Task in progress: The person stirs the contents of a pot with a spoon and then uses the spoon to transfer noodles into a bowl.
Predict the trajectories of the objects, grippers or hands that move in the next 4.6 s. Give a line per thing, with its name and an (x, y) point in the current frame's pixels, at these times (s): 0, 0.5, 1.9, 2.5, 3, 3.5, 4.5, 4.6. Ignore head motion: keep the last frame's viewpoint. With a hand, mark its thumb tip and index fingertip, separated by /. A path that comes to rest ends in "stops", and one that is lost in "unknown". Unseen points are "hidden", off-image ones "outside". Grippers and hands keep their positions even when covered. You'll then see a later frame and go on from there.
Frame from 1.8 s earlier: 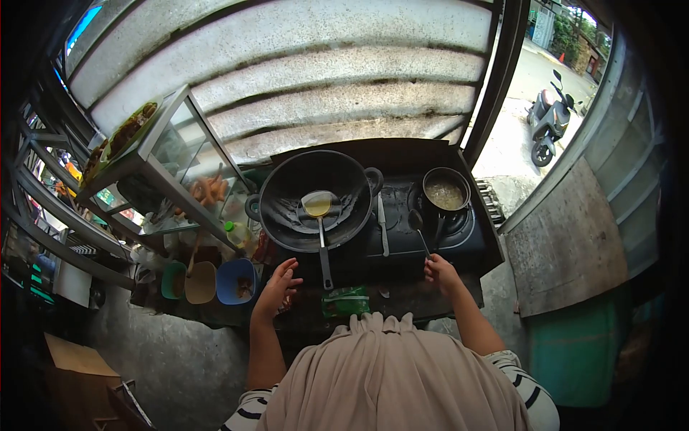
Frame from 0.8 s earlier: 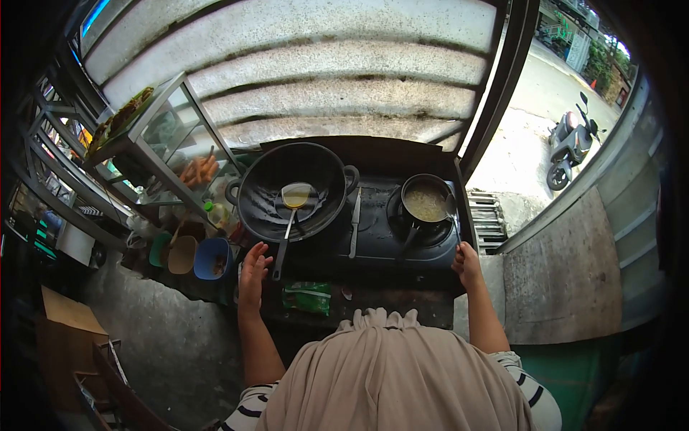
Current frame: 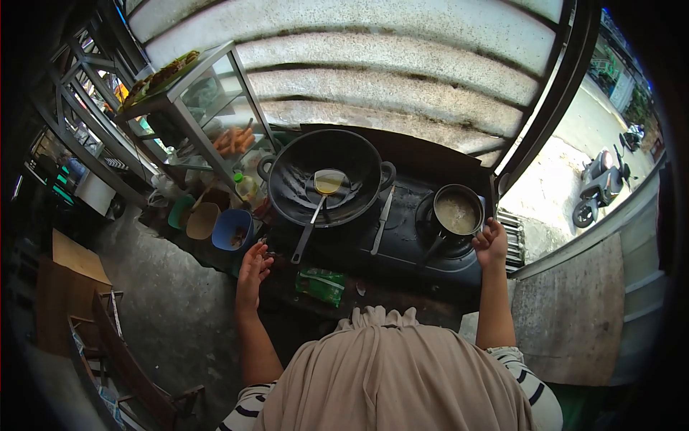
metal spoon: (498, 197) (522, 203) (409, 297) (289, 316) (264, 315) (255, 312) stops
left hand: (257, 254)/(260, 244) (273, 245)/(276, 234) (290, 275)/(288, 265) (301, 328)/(311, 322) (270, 321)/(277, 324) (260, 316)/(269, 316) (272, 330)/(271, 313) (273, 330)/(271, 312)
right hand: (495, 220)/(491, 221) (513, 224)/(509, 230) (414, 302)/(416, 302) (301, 337)/(304, 326) (424, 294)/(426, 305) (420, 287)/(432, 298) (423, 286)/(432, 299) unknown

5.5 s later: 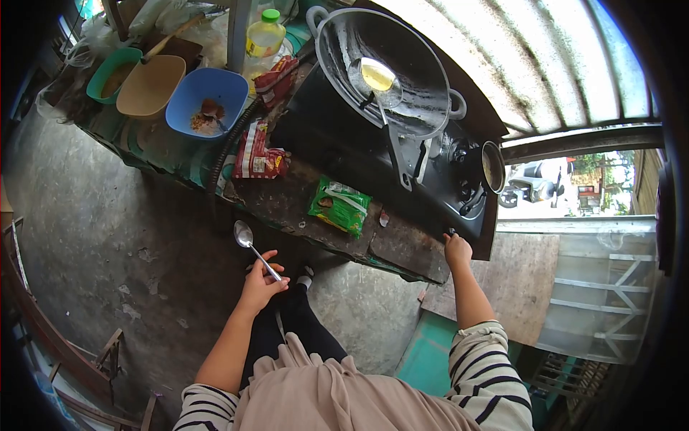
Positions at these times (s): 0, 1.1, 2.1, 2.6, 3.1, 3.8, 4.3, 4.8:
metal spoon: (255, 250) (262, 248) (458, 226) (529, 204) (508, 189) (522, 180) (503, 189) (507, 180)
left hand: (286, 283)/(275, 254) (291, 282)/(282, 253) (455, 267)/(450, 250) (469, 216)/(459, 208) (470, 198)/(458, 192) (472, 208)/(462, 199) (478, 196)/(463, 186) (472, 197)/(458, 189)
right hand: (446, 234)/(454, 243) (444, 244)/(454, 252) (452, 271)/(443, 265) (541, 216)/(535, 212) (521, 190)/(515, 189) (534, 192)/(528, 187) (514, 191)/(508, 189) (519, 193)/(514, 189)

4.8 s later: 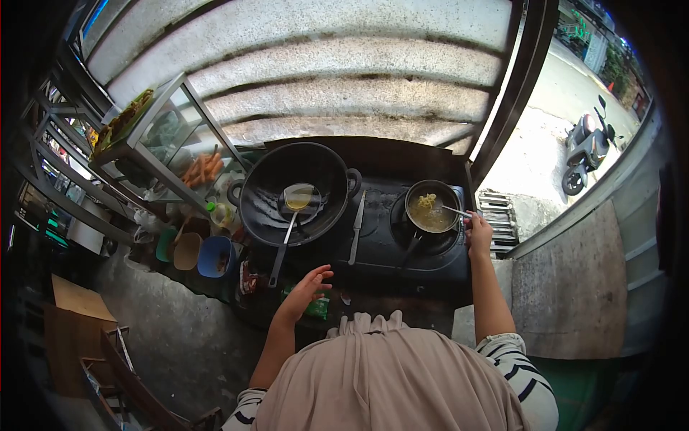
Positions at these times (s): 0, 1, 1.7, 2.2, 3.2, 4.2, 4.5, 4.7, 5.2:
metal spoon: (450, 209) (450, 213) (450, 223) (449, 203) (448, 202) (312, 194) (184, 243) (178, 254) (174, 228)
right hand: (474, 213)/(467, 212) (475, 209)/(468, 210) (463, 216)/(459, 219) (472, 205)/(466, 206) (469, 205)/(465, 204) (346, 203)/(336, 200) (201, 239)/(196, 239) (190, 248)/(185, 250) (186, 224)/(181, 226)

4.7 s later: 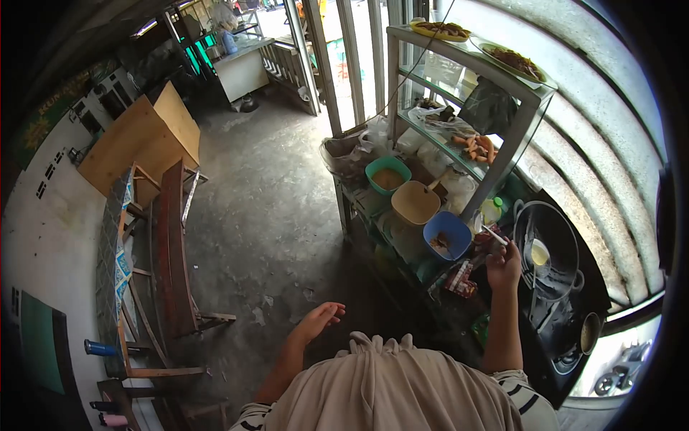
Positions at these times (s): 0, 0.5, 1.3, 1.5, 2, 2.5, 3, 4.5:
metal spoon: (487, 228) (465, 188) (396, 152) (394, 156) (390, 173) (400, 159) (392, 177) (397, 159)
left hand: (336, 306)/(344, 305) (374, 213)/(374, 215) (372, 158)/(370, 158) (375, 145)/(372, 146) (379, 150)/(377, 153) (377, 150)/(375, 152) (379, 146)/(379, 152) (378, 152)/(375, 155)
right hand: (514, 242)/(507, 238) (491, 203)/(483, 198) (408, 153)/(408, 154) (402, 158)/(403, 159) (405, 173)/(400, 176) (408, 163)/(406, 164) (410, 179)/(404, 180) (404, 162)/(404, 162)

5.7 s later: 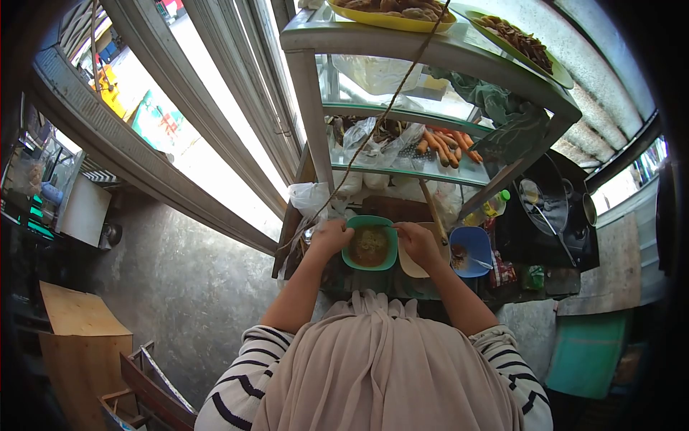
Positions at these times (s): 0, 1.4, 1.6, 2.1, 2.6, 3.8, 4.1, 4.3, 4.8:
metal spoon: (385, 226) (384, 229) (389, 239) (384, 255) (392, 255) (554, 355) (562, 358) (575, 339) (597, 274)
left hand: (349, 230)/(343, 233) (352, 233)/(348, 236) (352, 235)/(346, 235) (359, 243)/(351, 242) (346, 248)/(342, 254) (531, 346)/(518, 344) (556, 343)/(545, 339) (568, 327)/(559, 323) (581, 291)/(575, 291)
right hand: (400, 232)/(397, 228) (398, 233)/(392, 228) (402, 237)/(396, 236) (403, 265)/(395, 258) (426, 263)/(421, 255) (555, 375)/(555, 371) (561, 377)/(561, 373) (574, 357)/(575, 353) (600, 290)/(600, 286)

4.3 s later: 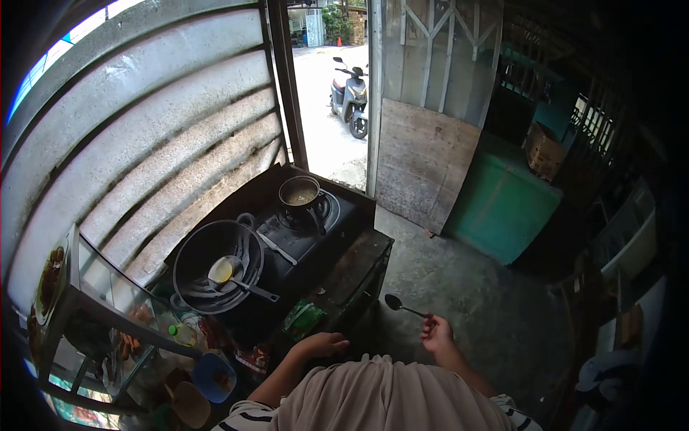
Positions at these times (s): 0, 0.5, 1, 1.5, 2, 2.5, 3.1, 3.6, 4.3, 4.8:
metal spoon: (407, 308) (355, 230) (313, 174) (309, 177) (308, 181) (314, 183) (307, 181) (310, 189) (305, 183) (310, 190)
left hand: (348, 342)/(343, 342) (330, 292)/(330, 294) (320, 268)/(323, 271) (322, 266)/(323, 267) (322, 257)/(322, 258) (323, 270)/(322, 271) (322, 267)/(323, 267) (318, 267)/(319, 267) stops
right hand: (433, 315)/(427, 314) (382, 231)/(376, 230) (331, 164)/(326, 167) (314, 170)/(311, 172) (311, 167)/(311, 171) (316, 172)/(316, 176) (316, 166)/(313, 171) (313, 177)/(311, 182) (311, 173)/(308, 177) (317, 176)/(314, 181)

